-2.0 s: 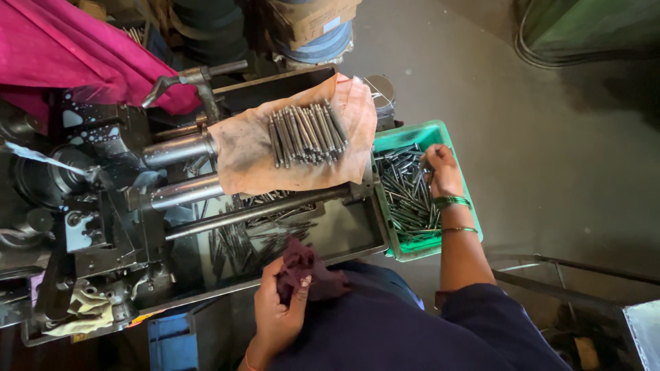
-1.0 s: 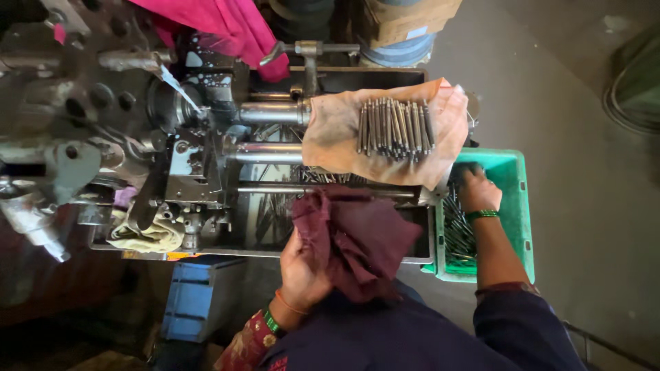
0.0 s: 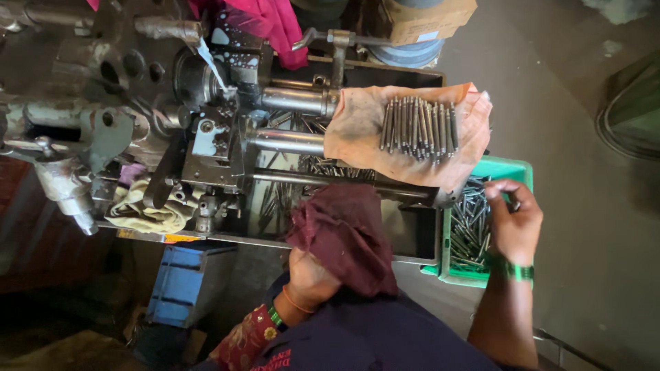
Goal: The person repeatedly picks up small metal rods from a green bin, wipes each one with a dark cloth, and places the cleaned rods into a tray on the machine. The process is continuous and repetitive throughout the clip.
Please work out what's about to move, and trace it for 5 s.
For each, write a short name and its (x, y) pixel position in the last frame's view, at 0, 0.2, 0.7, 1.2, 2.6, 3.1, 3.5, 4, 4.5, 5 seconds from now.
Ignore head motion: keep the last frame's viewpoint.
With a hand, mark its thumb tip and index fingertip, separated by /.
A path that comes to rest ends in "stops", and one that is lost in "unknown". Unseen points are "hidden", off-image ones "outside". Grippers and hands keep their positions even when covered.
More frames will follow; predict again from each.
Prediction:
dark maroon cloth: (344, 235) (342, 238) (333, 241) (297, 218) (281, 238) (303, 238) (295, 234) (286, 236) (245, 236) (200, 234)
small metal rod: hidden (419, 224) hidden hidden hidden (297, 235) (295, 231) hidden hidden hidden
small metal rod: hidden hidden hidden hidden hidden hidden (354, 217) (308, 215) (253, 213) (220, 202)
left hand: (306, 230)/(334, 219) (308, 225)/(338, 217) (302, 224)/(332, 214) (296, 240)/(299, 214) (271, 227)/(276, 216) (271, 231)/(296, 217) (268, 224)/(297, 212) (294, 249)/(297, 227) (243, 248)/(248, 224) (197, 247)/(201, 214)
right hand: (491, 187)/(492, 185) (436, 211)/(439, 209) (358, 226)/(363, 209) (297, 277)/(283, 238) (378, 219)/(384, 219) (380, 215)/(384, 211) (358, 214)/(361, 201) (298, 229)/(294, 215) (257, 208)/(260, 205) (218, 209)/(211, 206)

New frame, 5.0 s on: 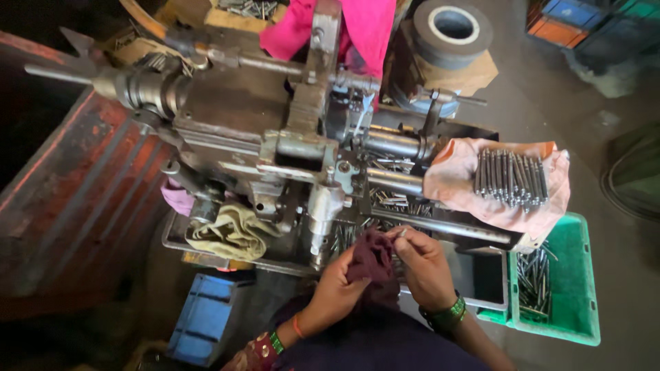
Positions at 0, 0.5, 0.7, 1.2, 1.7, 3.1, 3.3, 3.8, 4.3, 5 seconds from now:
dark maroon cloth: (375, 264) (369, 280) (367, 283) (346, 255) (352, 248) (347, 248) (345, 251) (377, 268) (444, 250) (462, 274)
small metal rod: (401, 234) (386, 181) (374, 147) (341, 121) (340, 115) (340, 115) (338, 116) hidden hidden hidden
left hand: (372, 277)/(376, 245) (343, 290)/(366, 262) (340, 283)/(368, 261) (344, 260)/(358, 248) (346, 253)/(357, 247) (344, 258)/(353, 247) (345, 264)/(355, 248) (376, 274)/(377, 249) (445, 250)/(448, 228) (461, 277)/(442, 255)
right hand: (399, 241)/(390, 238) (383, 171)/(379, 159) (360, 142)/(360, 138) (340, 120)/(351, 126) (347, 116)/(350, 118) (362, 122)/(346, 106) (360, 131)/(345, 110) (387, 201)/(379, 175) (453, 277)/(462, 236) (493, 317)/(503, 320)

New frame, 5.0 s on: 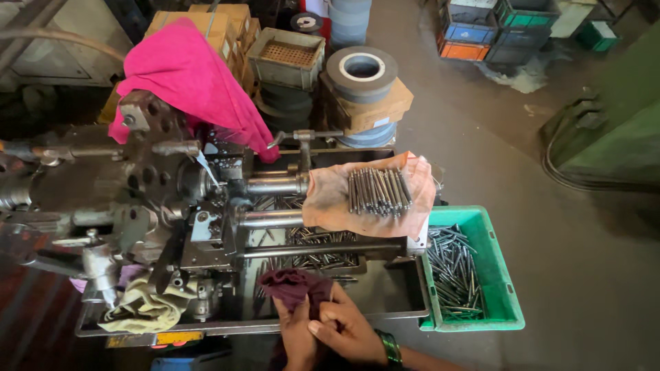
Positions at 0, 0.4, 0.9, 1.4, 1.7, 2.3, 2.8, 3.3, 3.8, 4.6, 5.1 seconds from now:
dark maroon cloth: (297, 291) (307, 293) (249, 296) (218, 286) (228, 292) (229, 286) (240, 289) (252, 293) (260, 301) (247, 291) (165, 328)
small metal rod: hidden hidden hidden hidden (229, 282) (233, 274) (243, 283) (253, 288) (282, 242) (328, 171) hidden
small metal rod: hidden hidden hidden hidden hidden (242, 275) (267, 272) (287, 269) (268, 281) (267, 218) (267, 178)
left hand: (304, 293)/(291, 276) (316, 294)/(312, 274) (252, 282)/(253, 264) (222, 281)/(217, 257) (217, 274)/(226, 263) (216, 267)/(237, 273) (225, 271)/(249, 271) (237, 278)/(259, 275) (259, 291)/(277, 287) (238, 298)/(243, 275) (166, 351)/(155, 327)
right hand: (315, 326)/(334, 327) (323, 312)/(327, 330) (272, 281)/(269, 321) (225, 304)/(234, 268) (249, 292)/(247, 287) (232, 294)/(238, 278) (261, 292)/(261, 278) (282, 281)/(284, 252) (259, 294)/(261, 277) (317, 177)/(327, 166) (261, 178)/(256, 165)

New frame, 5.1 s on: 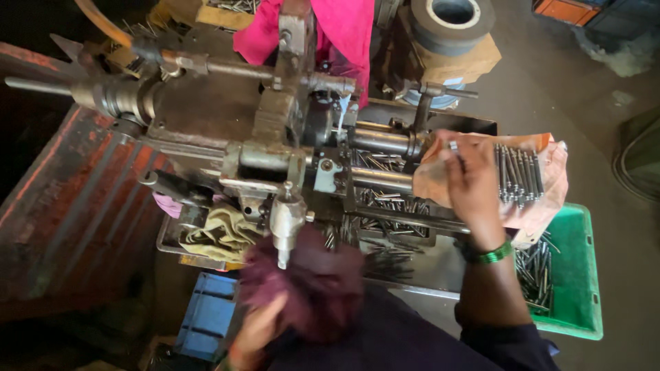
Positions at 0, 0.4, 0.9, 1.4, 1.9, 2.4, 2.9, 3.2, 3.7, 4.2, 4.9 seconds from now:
dark maroon cloth: (304, 286) (127, 296) (80, 272) (29, 246) (74, 170) (92, 177) (131, 174) (148, 180) (157, 188) (159, 175) (160, 176)
small metal rod: (457, 155) (384, 131) (360, 133) (349, 130) (331, 126) (332, 127) (348, 127) (352, 130) (357, 128) (361, 125) (332, 120)
left hand: (303, 308)/(298, 284) (176, 275)/(166, 252) (91, 257)/(83, 227) (30, 260)/(3, 226) (73, 199)/(53, 174) (115, 191)/(68, 161) (150, 170)/(105, 161) (164, 177)/(115, 173) (171, 182)/(139, 187) (172, 160)/(139, 173) (178, 166)/(141, 169)
right hand: (446, 152)/(447, 136) (374, 130)/(372, 121) (351, 136)/(350, 130) (340, 132)/(341, 127) (321, 124)/(322, 117) (322, 125)/(324, 117) (347, 133)/(345, 126) (352, 139)/(351, 132) (358, 137)/(354, 131) (359, 133)/(355, 127) (340, 125)/(340, 122)

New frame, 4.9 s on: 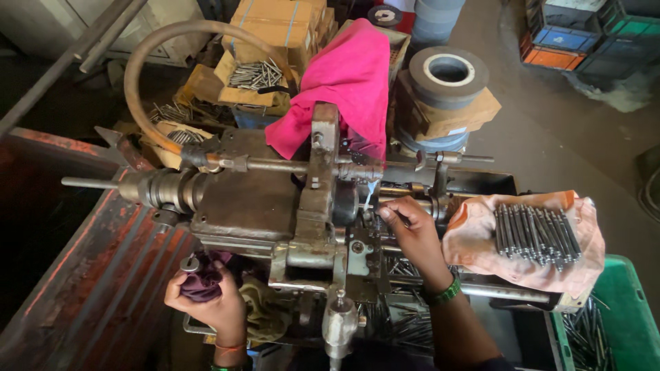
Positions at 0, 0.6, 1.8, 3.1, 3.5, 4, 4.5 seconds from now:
right hand: (382, 212)/(381, 209) (369, 205)/(377, 208) (368, 208)/(371, 206) (391, 210)/(374, 200) (391, 213)/(366, 195) (397, 229)/(376, 194) (401, 239)/(376, 206)

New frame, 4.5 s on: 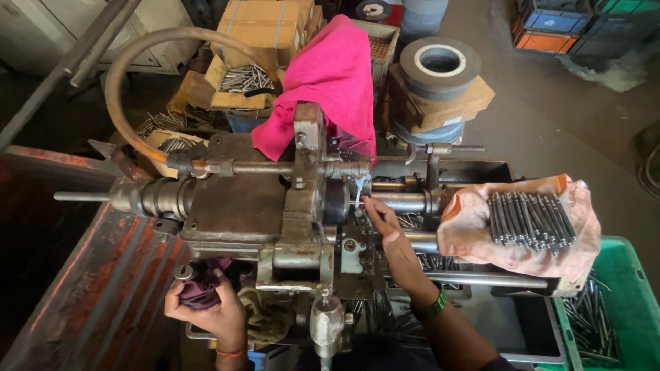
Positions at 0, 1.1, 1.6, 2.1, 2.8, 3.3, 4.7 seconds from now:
dark maroon cloth: (202, 285) (199, 284) (198, 285) (198, 289) (191, 302) (186, 310) (188, 309)
left hand: (218, 271)/(181, 282) (217, 271)/(180, 280) (216, 270)/(178, 280) (212, 270)/(179, 282) (199, 279)/(162, 291) (199, 278)/(162, 289) (202, 288)/(169, 298)
right hand: (390, 232)/(365, 200) (387, 233)/(364, 202) (386, 234)/(363, 201) (383, 232)/(375, 221) (575, 225)/(579, 215) (566, 218)/(571, 212) (547, 274)/(572, 267)

